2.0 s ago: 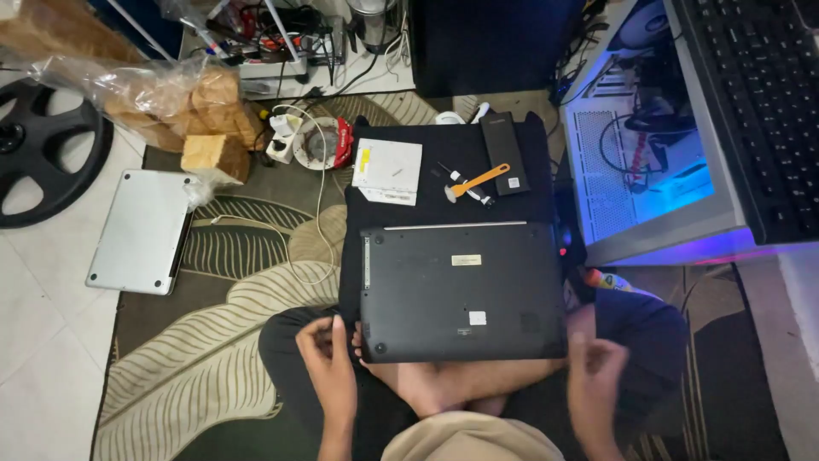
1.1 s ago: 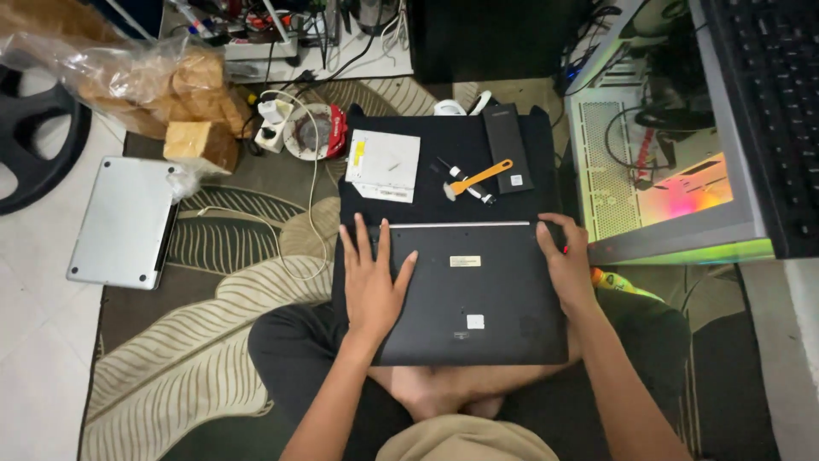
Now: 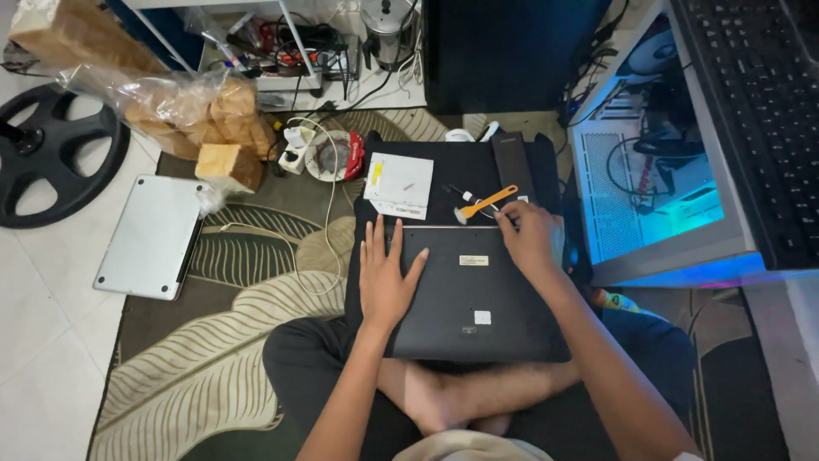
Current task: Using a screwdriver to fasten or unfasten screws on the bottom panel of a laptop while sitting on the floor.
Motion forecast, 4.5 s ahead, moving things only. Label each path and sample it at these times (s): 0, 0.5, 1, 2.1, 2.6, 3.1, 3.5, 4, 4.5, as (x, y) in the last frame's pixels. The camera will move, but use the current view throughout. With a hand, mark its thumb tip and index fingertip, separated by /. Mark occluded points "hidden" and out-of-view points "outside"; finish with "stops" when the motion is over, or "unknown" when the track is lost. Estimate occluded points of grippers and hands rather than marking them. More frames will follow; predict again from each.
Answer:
black and white screwdriver: (484, 207) (545, 222) (543, 263) (594, 223) (599, 223) (591, 227) (580, 224) (592, 224) (592, 225)
orange-handled pry tool: (488, 202) (488, 202) (488, 202) (488, 202) (488, 202) (530, 216) (522, 215) (503, 218) (503, 218)
left hand: (428, 253)/(399, 221) (428, 252)/(400, 221) (428, 252)/(400, 222) (427, 251)/(400, 221) (428, 253)/(403, 220) (496, 238)/(495, 223) (498, 224)/(495, 218) (468, 238)/(473, 228) (418, 271)/(401, 239)
right hand: (496, 215)/(501, 213) (578, 215)/(575, 212) (560, 245)/(561, 250) (571, 227)/(636, 212) (572, 224)/(640, 212) (567, 234)/(624, 215) (555, 226)/(615, 210) (568, 230)/(625, 211) (569, 235)/(630, 215)

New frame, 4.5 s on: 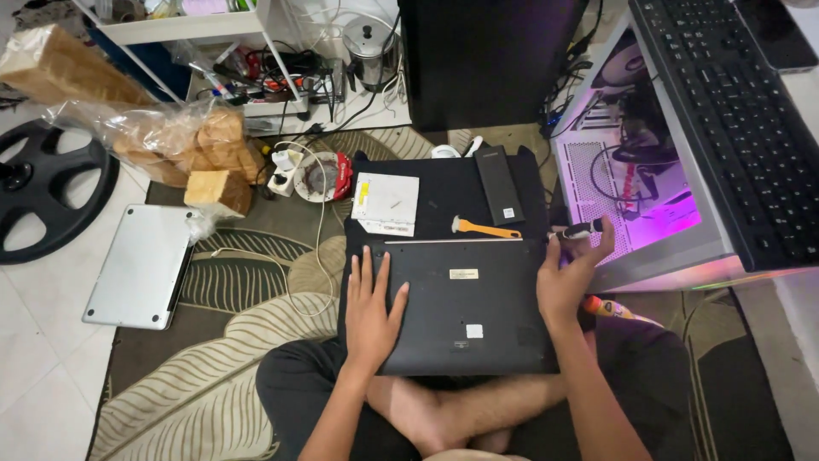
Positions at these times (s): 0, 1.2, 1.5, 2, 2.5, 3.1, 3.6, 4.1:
black and white screwdriver: (575, 232) (570, 228) (570, 232) (573, 230) (572, 235) (493, 225) stops
left hand: (406, 286)/(388, 255) (408, 286)/(388, 255) (408, 286)/(389, 255) (409, 286)/(389, 255) (409, 284)/(389, 254) (408, 285)/(390, 254) (425, 285)/(413, 256) (416, 290)/(392, 253)
right hand: (553, 243)/(610, 220) (552, 237)/(601, 217) (552, 240)/(603, 218) (548, 236)/(603, 217) (548, 236)/(603, 223) (480, 235)/(513, 201) (469, 235)/(512, 199) (478, 234)/(516, 198)

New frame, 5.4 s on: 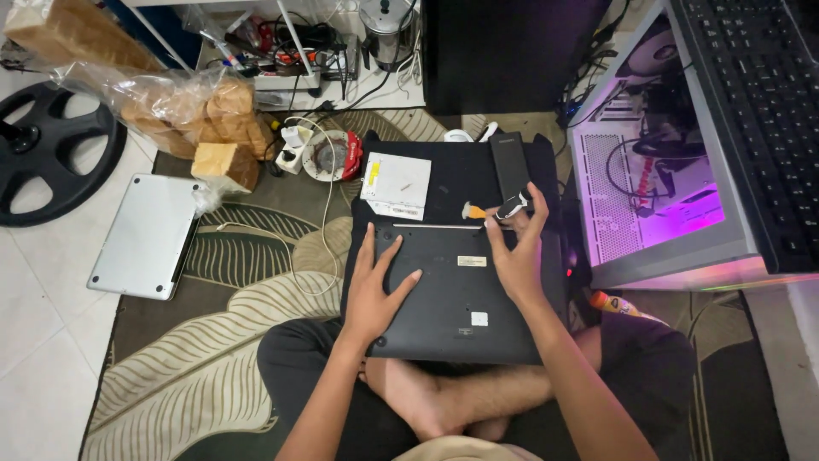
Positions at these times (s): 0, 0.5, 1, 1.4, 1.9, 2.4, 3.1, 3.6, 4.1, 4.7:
black and white screwdriver: (508, 207) (505, 208) (506, 207) (508, 211) (507, 215) (433, 204) stops
right hand: (489, 223)/(533, 184) (487, 224)/(529, 186) (488, 220)/(531, 184) (495, 220)/(534, 185) (491, 224)/(537, 192) (424, 218)/(454, 179) (418, 222)/(447, 178) (413, 221)/(445, 175) (416, 217)/(453, 176) (418, 221)/(451, 177)

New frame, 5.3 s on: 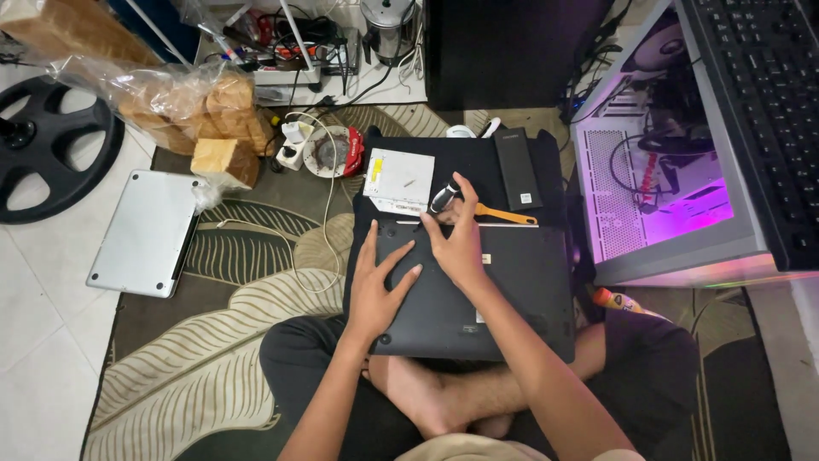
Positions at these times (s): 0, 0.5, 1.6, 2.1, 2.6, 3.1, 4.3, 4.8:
black and white screwdriver: (440, 201) (441, 201) (436, 200) (405, 195) (396, 199) (403, 195) stops
right hand: (426, 218)/(459, 175) (425, 217)/(458, 171) (422, 220)/(457, 172) (392, 215)/(425, 167) (382, 216)/(409, 170) (386, 214)/(420, 167) stops

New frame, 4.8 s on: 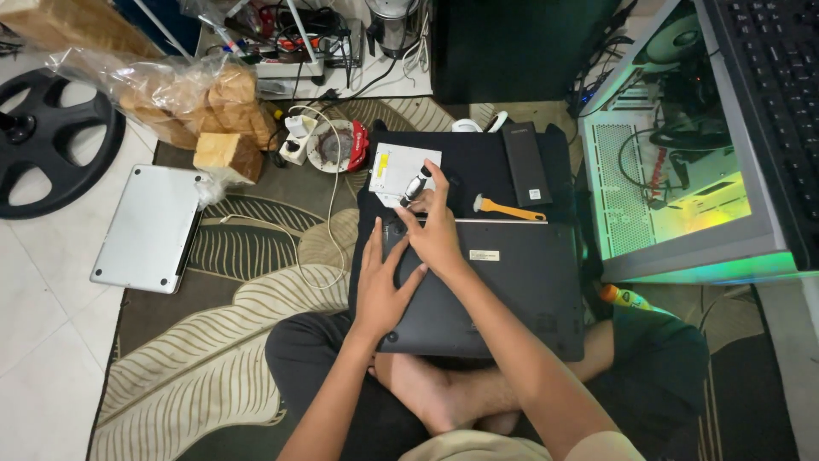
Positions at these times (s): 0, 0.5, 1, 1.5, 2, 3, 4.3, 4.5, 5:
black and white screwdriver: (412, 190) (413, 190) (417, 190) (630, 289) (626, 304) (601, 296) stops
right hand: (397, 209)/(429, 160) (402, 213)/(432, 163) (405, 206)/(438, 162) (600, 290)/(679, 280) (601, 308)/(672, 295) (584, 309)/(627, 276) (570, 313)/(628, 281) (569, 313)/(624, 280) (582, 310)/(632, 284)

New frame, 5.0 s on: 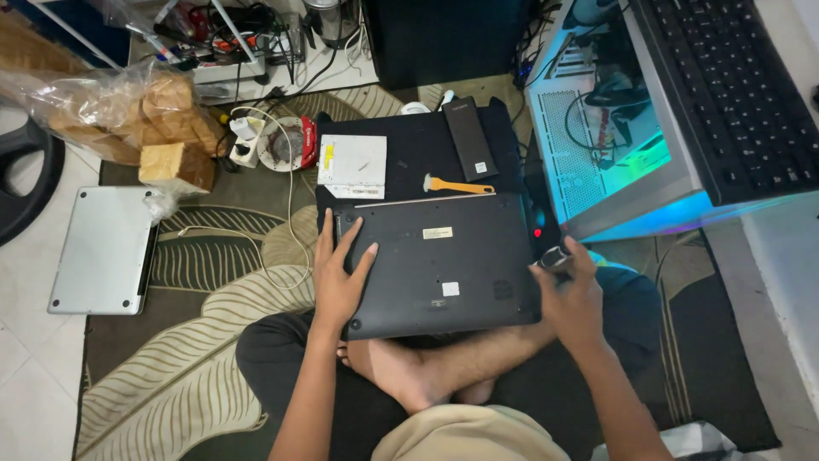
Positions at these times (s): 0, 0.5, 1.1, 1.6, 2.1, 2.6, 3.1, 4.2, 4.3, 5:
black and white screwdriver: (552, 259) (555, 257) (550, 304) (548, 305) (556, 304) (556, 303) (557, 305) (511, 308) (506, 309) (503, 310)
right hand: (537, 271)/(578, 238) (544, 267)/(583, 246) (533, 316)/(574, 283) (549, 327)/(564, 288) (544, 322)/(576, 293) (549, 323)/(579, 291) (546, 326)/(581, 293) (504, 320)/(529, 297) (499, 316)/(503, 309) (498, 322)/(513, 305)

